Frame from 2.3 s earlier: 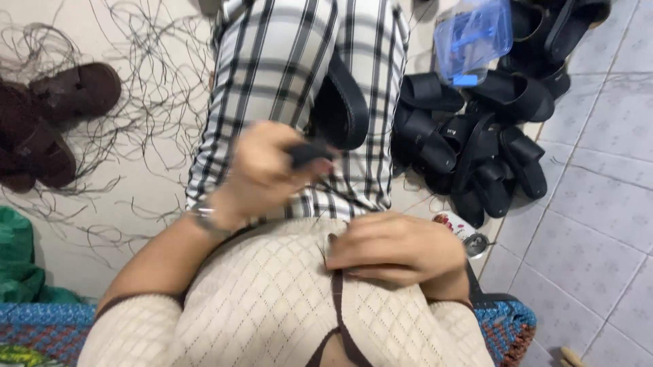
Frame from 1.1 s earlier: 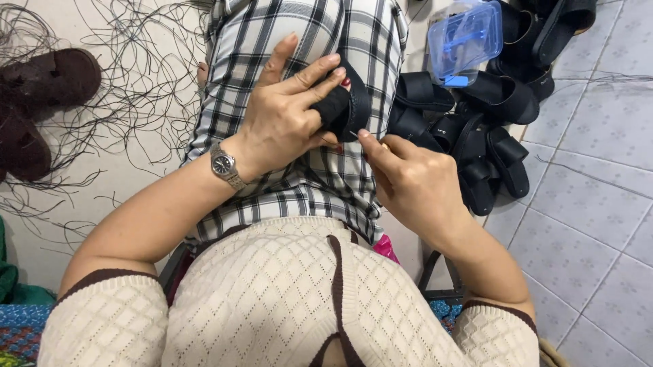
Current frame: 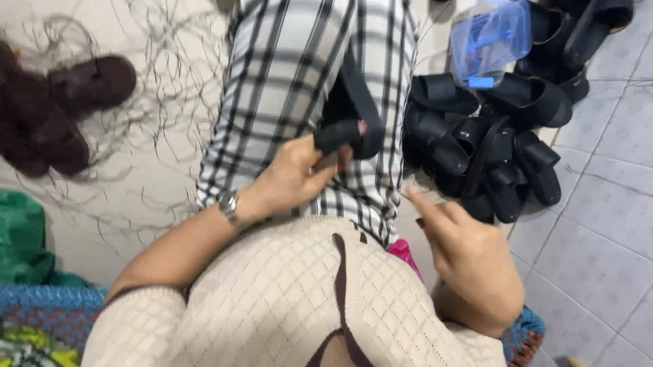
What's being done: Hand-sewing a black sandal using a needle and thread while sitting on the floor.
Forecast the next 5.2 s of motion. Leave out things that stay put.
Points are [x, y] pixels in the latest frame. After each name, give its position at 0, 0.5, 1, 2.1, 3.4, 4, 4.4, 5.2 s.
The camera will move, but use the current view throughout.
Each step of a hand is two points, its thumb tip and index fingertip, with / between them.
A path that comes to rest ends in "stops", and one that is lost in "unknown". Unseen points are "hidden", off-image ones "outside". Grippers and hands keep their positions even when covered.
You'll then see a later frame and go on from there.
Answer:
wooden-handled sewing awl: [418, 209] [420, 192] [339, 172] [391, 175] [402, 170] [380, 156] [370, 156] [417, 205]
black sewing thread: [368, 172] [378, 178] [330, 166] [354, 159] hidden hidden hidden hidden
left hand: [343, 168]/[352, 155] [357, 160]/[358, 144] [309, 166]/[304, 161] [345, 144]/[312, 151] [346, 151]/[341, 123] [355, 148]/[341, 121] [346, 154]/[328, 142] [343, 175]/[346, 165]
right hand: [420, 218]/[401, 182] [392, 191]/[394, 194] [355, 172]/[353, 168] [362, 161]/[363, 171] [401, 182]/[376, 146] [386, 169]/[369, 147] [375, 172]/[373, 152] [415, 216]/[395, 183]

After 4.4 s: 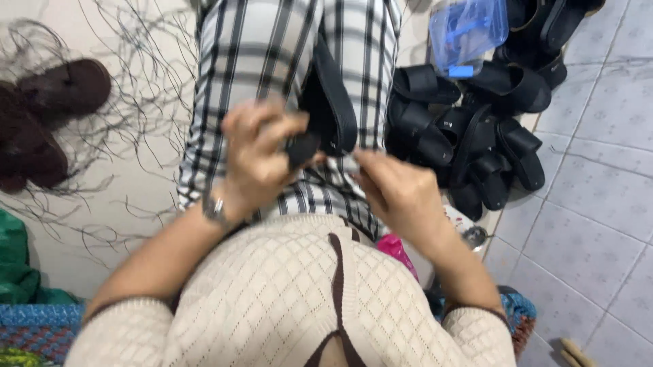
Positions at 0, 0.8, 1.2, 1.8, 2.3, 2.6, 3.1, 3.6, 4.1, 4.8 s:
black slide sandal with stitched edge: [330, 98] [328, 104] [331, 102] [331, 105] [331, 105] [328, 85] [326, 86] [331, 79] [331, 79] [341, 80]
wooden-handled sewing awl: [353, 156] [403, 201] [390, 188] [327, 178] [538, 142] [475, 152] [372, 167] [372, 158] [385, 159] [387, 168]
black sewing thread: hidden hidden [347, 174] [315, 176] [323, 167] [327, 162] [336, 153] [336, 141] hidden hidden
left hand: [329, 155]/[311, 144] [328, 176]/[330, 166] [332, 166]/[334, 143] [314, 190]/[308, 184] [192, 107]/[172, 94] [339, 158]/[315, 159] [322, 152]/[293, 159] [328, 126]/[295, 142] [103, 60]/[86, 58] [348, 140]/[339, 109]
right hand: [359, 171]/[356, 151] [402, 212]/[379, 181] [357, 194]/[361, 191] [337, 187]/[333, 179] [515, 125]/[552, 112] [343, 118]/[344, 86] [342, 160]/[345, 165] [342, 149]/[343, 158] [380, 172]/[360, 144] [388, 179]/[363, 139]

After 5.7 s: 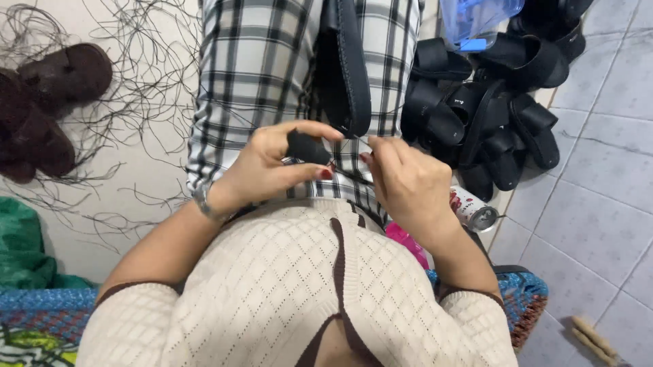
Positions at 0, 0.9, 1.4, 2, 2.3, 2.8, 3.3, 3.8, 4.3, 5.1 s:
wooden-handled sewing awl: [364, 145] [391, 171] [385, 178] [411, 170] [326, 151] [566, 134] [381, 157] [336, 204] [386, 148] [369, 140]
black sewing thread: [342, 153] [355, 159] [355, 154] [364, 160] [319, 143] [329, 142] [339, 141] [311, 173] hidden hidden
left hand: [330, 172]/[327, 159] [340, 145]/[334, 129] [338, 144]/[339, 105] [332, 145]/[332, 136] [309, 152]/[301, 151] [263, 123]/[267, 116] [316, 116]/[296, 129] [298, 127]/[315, 139] [288, 112]/[236, 97] [341, 129]/[336, 89]
right hand: [369, 158]/[368, 143] [357, 176]/[360, 172] [349, 170]/[355, 157] [391, 172]/[389, 174] [344, 155]/[337, 151] [548, 122]/[592, 109] [350, 146]/[353, 153] [335, 210]/[323, 195] [380, 157]/[356, 131] [373, 155]/[354, 130]

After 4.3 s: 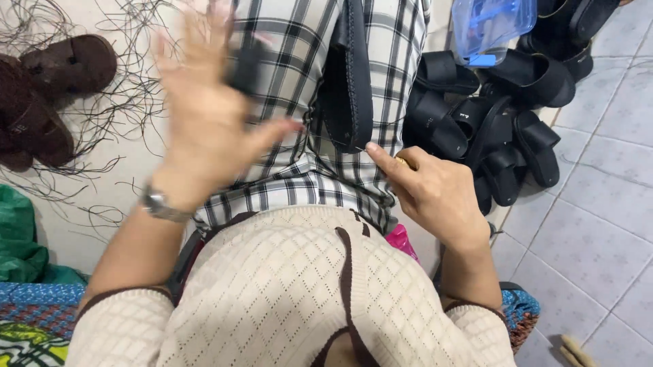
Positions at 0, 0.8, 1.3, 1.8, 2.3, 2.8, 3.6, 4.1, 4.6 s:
wooden-handled sewing awl: [399, 161] [381, 152] [374, 156] [377, 156] [406, 186] [407, 197] [391, 182] [410, 192] [622, 180]
black sewing thread: hidden hidden [258, 125] [350, 163] [354, 174] [358, 184] [361, 170] [357, 186] hidden
left hand: [301, 118]/[249, 100] [353, 139]/[351, 98] [238, 123]/[236, 108] [330, 182]/[348, 157] [337, 167]/[349, 149] [347, 162]/[351, 135] [349, 160]/[351, 132] [332, 167]/[328, 159] [106, 52]/[91, 47]
right hand: [391, 170]/[370, 143] [384, 167]/[368, 142] [380, 172]/[374, 155] [385, 163]/[377, 150] [416, 194]/[389, 167] [374, 199]/[373, 195] [369, 177]/[365, 181] [387, 198]/[379, 198] [601, 152]/[634, 151]

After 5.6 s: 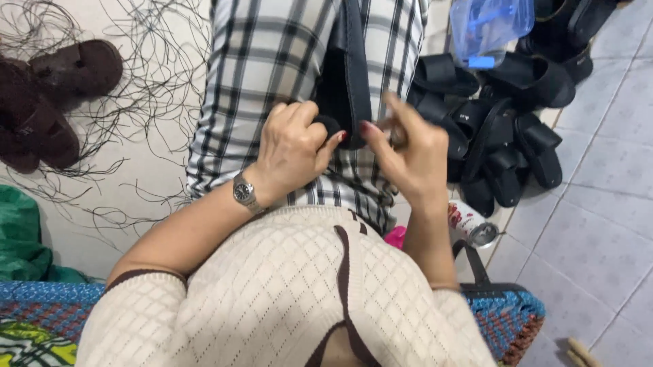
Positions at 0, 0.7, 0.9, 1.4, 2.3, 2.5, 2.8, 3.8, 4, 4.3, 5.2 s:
black slide sandal with stitched edge: [346, 73] [371, 61] [360, 55] [361, 62] [360, 59] [360, 59] [354, 61] [360, 57] [360, 57] [360, 57] [353, 60]
wooden-handled sewing awl: [393, 133] [431, 111] [409, 109] [400, 178] [398, 154] [384, 143] [372, 136] [384, 145] [393, 157] [394, 155] [412, 172]
black sewing thread: hidden hidden hidden hidden hidden hidden hidden [353, 142] [355, 142] [359, 147] [370, 156]
left hand: [342, 133]/[316, 142] [342, 144]/[340, 120] [357, 143]/[359, 119] [171, 131]/[184, 97] [360, 123]/[359, 93] [356, 120]/[355, 96] [354, 113]/[346, 94] [337, 156]/[344, 141] [341, 148]/[343, 133] [342, 155]/[342, 141] [350, 149]/[347, 119]
right hand: [363, 126]/[379, 105] [396, 121]/[408, 74] [377, 116]/[394, 67] [399, 188]/[380, 157] [392, 166]/[373, 131] [388, 158]/[370, 130] [374, 148]/[365, 124] [391, 156]/[375, 138] [402, 167]/[378, 147] [391, 169]/[380, 161] [383, 176]/[384, 181]

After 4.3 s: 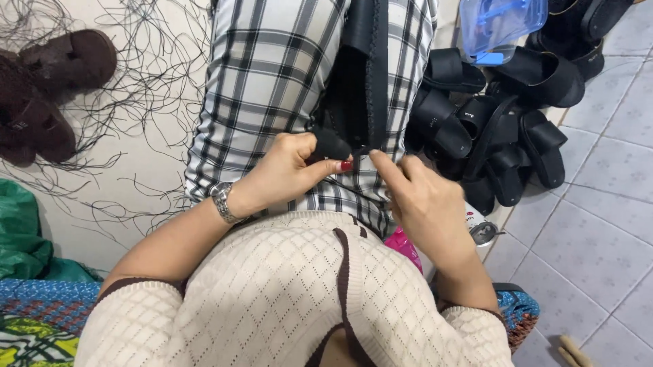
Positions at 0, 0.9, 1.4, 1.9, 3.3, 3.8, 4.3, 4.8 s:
black slide sandal with stitched edge: [358, 73] [351, 77] [352, 77] [352, 77] [352, 77] [352, 77] [345, 72] [344, 70]
wooden-handled sewing awl: [393, 168] [410, 186] [413, 180] [569, 181] [395, 194] [396, 159] [393, 164] [365, 148]
black sewing thread: [357, 159] [368, 169] [368, 169] hidden [347, 169] hidden hidden hidden
left hand: [340, 167]/[341, 153] [348, 161]/[346, 131] [334, 159]/[335, 153] [152, 56]/[121, 78] [338, 145]/[306, 152] [133, 88]/[94, 95] [355, 141]/[344, 121] [348, 143]/[337, 124]
right hand: [390, 182]/[378, 175] [381, 189]/[382, 194] [391, 180]/[381, 179] [551, 157]/[587, 152] [355, 189]/[354, 190] [395, 170]/[367, 144] [396, 180]/[369, 140] [373, 167]/[356, 146]

